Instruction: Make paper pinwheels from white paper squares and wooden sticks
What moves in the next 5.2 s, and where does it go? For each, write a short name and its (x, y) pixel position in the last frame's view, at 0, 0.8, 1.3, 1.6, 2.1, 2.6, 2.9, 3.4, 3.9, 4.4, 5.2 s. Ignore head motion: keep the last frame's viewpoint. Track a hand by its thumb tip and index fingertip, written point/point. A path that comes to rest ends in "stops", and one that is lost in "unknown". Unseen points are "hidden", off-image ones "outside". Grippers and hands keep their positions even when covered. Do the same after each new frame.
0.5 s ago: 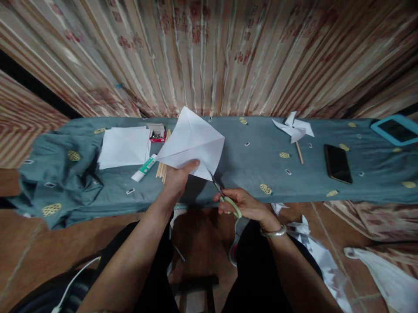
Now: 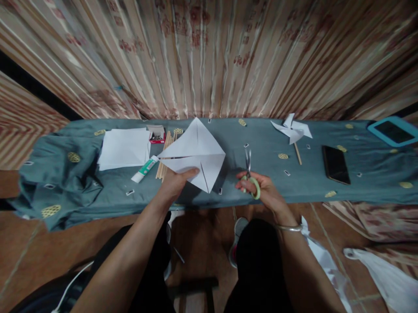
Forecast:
white paper square with diagonal cuts: (198, 154) (221, 160) (201, 154) (189, 147) (197, 150) (198, 150) (198, 149) (199, 149) (198, 149) (201, 151) (204, 154)
green-handled scissors: (249, 173) (250, 166) (233, 174) (221, 193) stops
left hand: (199, 170)/(193, 158) (205, 168)/(211, 166) (206, 168)/(201, 160) (194, 160)/(187, 149) (201, 164)/(193, 153) (201, 165)/(194, 154) (199, 165)/(194, 158) (201, 167)/(197, 159) (201, 167)/(196, 159) (202, 169)/(199, 162) (205, 172)/(201, 166)
right hand: (238, 183)/(237, 180) (234, 170)/(239, 166) (223, 177)/(223, 178) (216, 204)/(216, 205) (214, 203)/(213, 204) (213, 202)/(213, 205) (211, 205)/(213, 206) (210, 206)/(212, 203) (210, 205)/(212, 202) (210, 206)/(212, 201) (209, 202)/(211, 200)

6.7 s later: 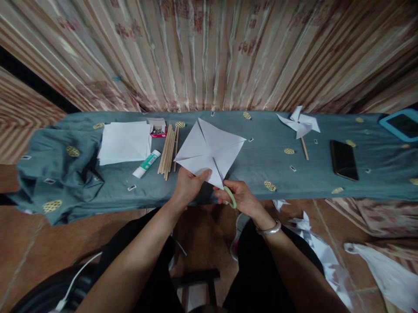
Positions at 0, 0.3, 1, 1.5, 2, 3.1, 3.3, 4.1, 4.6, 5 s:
white paper square with diagonal cuts: (210, 151) (209, 151) (209, 152) (210, 153) (201, 148) (213, 167) stops
green-handled scissors: (224, 187) (224, 187) (224, 186) (223, 187) (246, 189) (262, 159) stops
green and white glue stick: (148, 162) (148, 162) (148, 162) (148, 162) (148, 162) (148, 162) (148, 162) (148, 162) (147, 163) (200, 178)
white glue stick cap: (138, 173) (138, 173) (138, 173) (138, 173) (138, 173) (138, 173) (138, 173) (138, 173) (163, 181) (186, 189)
left hand: (211, 170)/(207, 164) (211, 170)/(207, 164) (211, 170)/(207, 164) (211, 170)/(207, 165) (208, 165)/(200, 155) (197, 181)/(189, 155) (203, 190)/(210, 177) (198, 181)/(201, 174) (147, 169)/(145, 162) (196, 186)/(199, 178)
right hand: (212, 195)/(219, 198) (212, 194)/(218, 197) (210, 194)/(217, 197) (211, 196)/(217, 197) (237, 201)/(239, 194) (241, 171)/(236, 163) (227, 184)/(217, 177) (222, 185)/(217, 179) (217, 181)/(214, 173) (206, 185)/(203, 176)

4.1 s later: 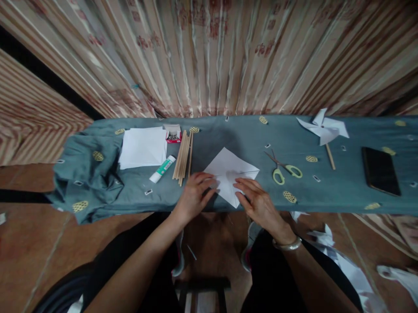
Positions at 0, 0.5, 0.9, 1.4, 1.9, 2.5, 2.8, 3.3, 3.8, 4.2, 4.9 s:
green and white glue stick: (164, 167) (163, 168) (217, 187) (239, 184) (244, 177) (254, 164) (245, 165) (241, 165) (238, 166) stops
white glue stick cap: (155, 177) (179, 187) (203, 197) (201, 199) (179, 186) (158, 174) stops
left hand: (213, 189)/(216, 181) (163, 173)/(161, 166) (212, 194)/(215, 186) (211, 198)/(212, 186) (165, 177)/(168, 164) (233, 203)/(236, 185) (233, 204)/(235, 186) unknown
right hand: (238, 193)/(232, 186) (232, 189)/(230, 180) (223, 194)/(219, 184) (244, 176)/(238, 178) (253, 169)/(245, 173) (252, 161)/(251, 165) (238, 167)/(243, 165) (234, 169)/(239, 167) (231, 171)/(237, 168) (230, 171)/(235, 167) (228, 173)/(233, 169)

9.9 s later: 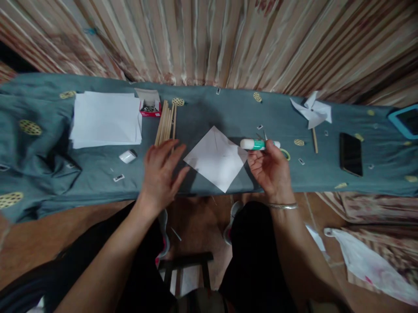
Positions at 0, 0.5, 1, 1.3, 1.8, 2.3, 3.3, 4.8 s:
green and white glue stick: (259, 145) (261, 151) (233, 162) (228, 168) (226, 171) (227, 170) (223, 173) hidden
white glue stick cap: (127, 156) (126, 159) (148, 155) (192, 165) (200, 166) (199, 166) (199, 174) hidden
left hand: (187, 169)/(186, 149) (134, 168)/(128, 154) (154, 159)/(149, 147) (192, 168)/(192, 159) (202, 171)/(201, 162) (199, 171)/(198, 163) (200, 179)/(201, 168) unknown
right hand: (266, 140)/(261, 145) (269, 146)/(266, 151) (239, 164)/(237, 158) (234, 167)/(226, 164) (235, 169)/(228, 167) (234, 168)/(228, 168) (223, 176)/(223, 168) (232, 177)/(228, 168)

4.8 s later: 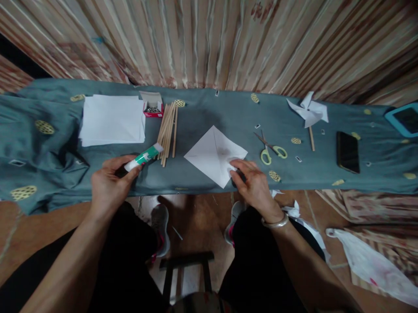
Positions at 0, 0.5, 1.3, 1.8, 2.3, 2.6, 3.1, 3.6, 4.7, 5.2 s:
right hand: (230, 173)/(226, 165) (221, 187)/(219, 171) (223, 176)/(224, 164) (222, 175)/(221, 161) (231, 174)/(229, 164) (228, 176)/(223, 176) (228, 172)/(225, 172) (228, 176)/(224, 177) (223, 173)/(218, 160) (220, 170)/(216, 158)

